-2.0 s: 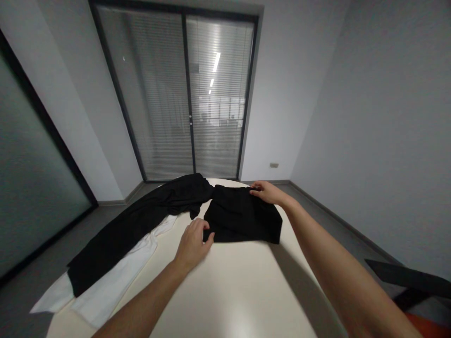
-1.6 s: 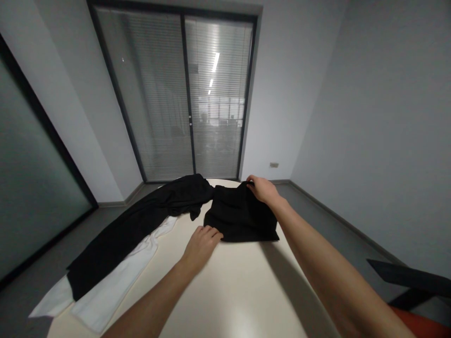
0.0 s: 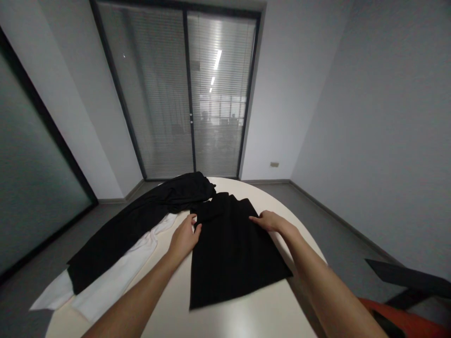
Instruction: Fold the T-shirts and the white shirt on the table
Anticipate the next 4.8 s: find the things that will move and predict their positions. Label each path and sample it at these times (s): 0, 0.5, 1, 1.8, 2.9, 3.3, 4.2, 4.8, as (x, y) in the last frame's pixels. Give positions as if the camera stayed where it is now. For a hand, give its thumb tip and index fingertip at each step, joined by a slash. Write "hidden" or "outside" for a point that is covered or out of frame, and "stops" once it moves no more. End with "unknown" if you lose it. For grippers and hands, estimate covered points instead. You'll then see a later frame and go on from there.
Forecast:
left hand: (199, 224)/(196, 216) (204, 244)/(198, 224) (208, 235)/(198, 215) (202, 227)/(207, 224) (202, 225)/(202, 212) (200, 233)/(202, 219) (197, 288)/(198, 273) (203, 236)/(203, 230)
right hand: (249, 217)/(260, 227) (261, 229)/(266, 230) (256, 223)/(253, 208) (238, 199)/(246, 204) (253, 218)/(257, 208) (262, 230)/(259, 213) (283, 256)/(265, 237) (269, 234)/(263, 233)

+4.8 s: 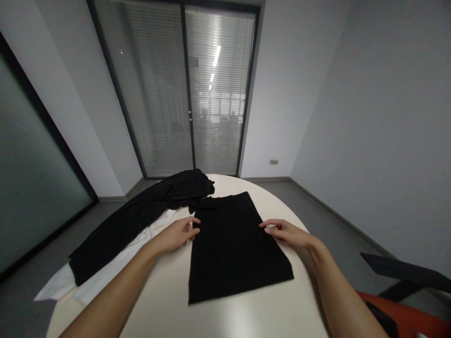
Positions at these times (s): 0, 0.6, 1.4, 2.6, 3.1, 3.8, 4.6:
black T-shirt with pink print: (233, 245) (232, 245) (230, 244) (219, 266) stops
left hand: (201, 230)/(201, 225) (201, 225)/(202, 215) (199, 221)/(201, 216) (196, 216)/(200, 207) (197, 218)/(190, 218) (197, 206)/(194, 198) (196, 215)/(194, 209)
right hand: (265, 228)/(260, 228) (249, 239)/(254, 236) (217, 303)/(211, 290) (247, 225)/(245, 216) (250, 233)/(245, 224) (245, 210)/(245, 199) (252, 216)/(252, 211)

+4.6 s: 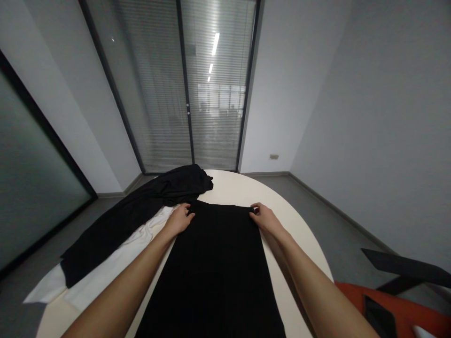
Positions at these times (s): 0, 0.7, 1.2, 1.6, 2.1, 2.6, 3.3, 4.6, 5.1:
black T-shirt with pink print: (217, 266) (219, 259) (221, 260) (220, 258) stops
left hand: (193, 213)/(191, 206) (194, 205)/(192, 194) (193, 212)/(192, 200) (194, 213)/(192, 198) (208, 218)/(210, 203) (285, 324)/(280, 308) outside/(312, 328) (194, 218)/(193, 207) (198, 201)/(196, 199)
right hand: (251, 213)/(251, 208) (249, 220)/(252, 203) (248, 214)/(248, 203) (247, 216)/(244, 208) (247, 217)/(245, 209) (247, 216)/(245, 210) (249, 215)/(247, 211) (247, 209)/(251, 204) (252, 208)/(249, 196)

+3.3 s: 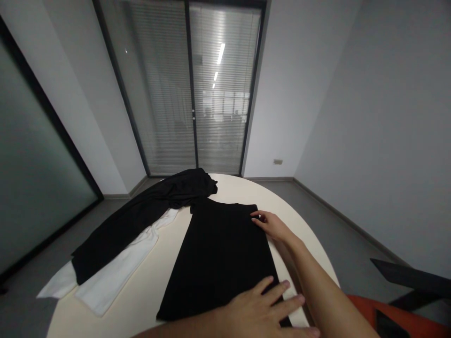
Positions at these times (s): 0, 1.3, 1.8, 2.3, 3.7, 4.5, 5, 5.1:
black T-shirt with pink print: (225, 260) (224, 262) (226, 259) (226, 256) stops
left hand: outside/(319, 336) (199, 220)/(198, 210) (203, 205)/(201, 203) (200, 210)/(203, 204) (192, 233)/(190, 224) (193, 256)/(199, 248) (196, 225)/(193, 223) (197, 222)/(195, 216)
right hand: (253, 219)/(251, 216) (252, 213)/(256, 209) (257, 212)/(253, 201) (255, 211)/(253, 209) (265, 238)/(266, 230) (258, 252)/(270, 257) (257, 222)/(263, 234) (256, 220)/(263, 230)

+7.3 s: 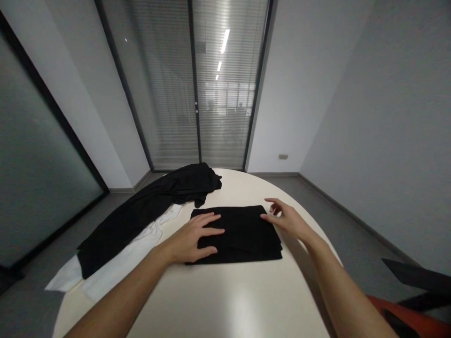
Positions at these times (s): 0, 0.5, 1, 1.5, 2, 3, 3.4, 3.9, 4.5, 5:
black T-shirt with pink print: (233, 235) (233, 235) (230, 236) (229, 236) (235, 237) (244, 236) (245, 234) (248, 226) stops
left hand: (215, 251)/(225, 232) (216, 236)/(223, 231) (205, 222)/(207, 211) (199, 213)/(198, 223) (207, 228)/(206, 224) (227, 274)/(242, 247) (230, 270)/(248, 258) (235, 272)/(251, 255) (233, 264)/(247, 254) (231, 265)/(248, 252)
right hand: (262, 215)/(264, 202) (239, 252)/(232, 223) (261, 269)/(240, 235) (273, 229)/(258, 227) (262, 211)/(267, 211) (259, 204)/(267, 199) (257, 206)/(261, 199) (259, 207)/(264, 199) (255, 217)/(261, 211) (259, 217)/(266, 221)

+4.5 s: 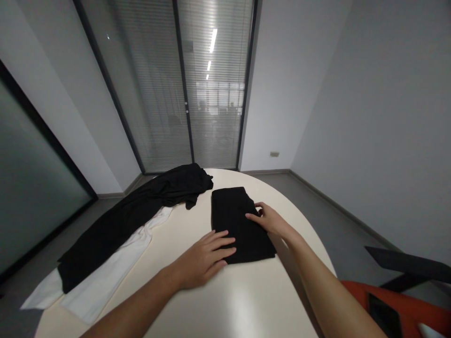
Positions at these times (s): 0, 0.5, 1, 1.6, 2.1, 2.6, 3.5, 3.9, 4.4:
black T-shirt with pink print: (238, 224) (240, 225) (240, 225) (251, 218) (268, 200) (275, 198) stops
left hand: (224, 263)/(237, 252) (221, 264)/(238, 250) (217, 267)/(241, 258) (213, 238)/(218, 222) (212, 238)/(215, 221) (214, 239)/(216, 223) (200, 225)/(200, 213) (164, 212)/(164, 203) (173, 213)/(182, 211)
right hand: (245, 215)/(251, 209) (250, 214)/(257, 218) (250, 212)/(256, 215) (257, 202)/(259, 201) (275, 190)/(278, 188) (250, 195)/(255, 185) (248, 201)/(250, 192) (247, 205)/(248, 195) (246, 207)/(247, 198)

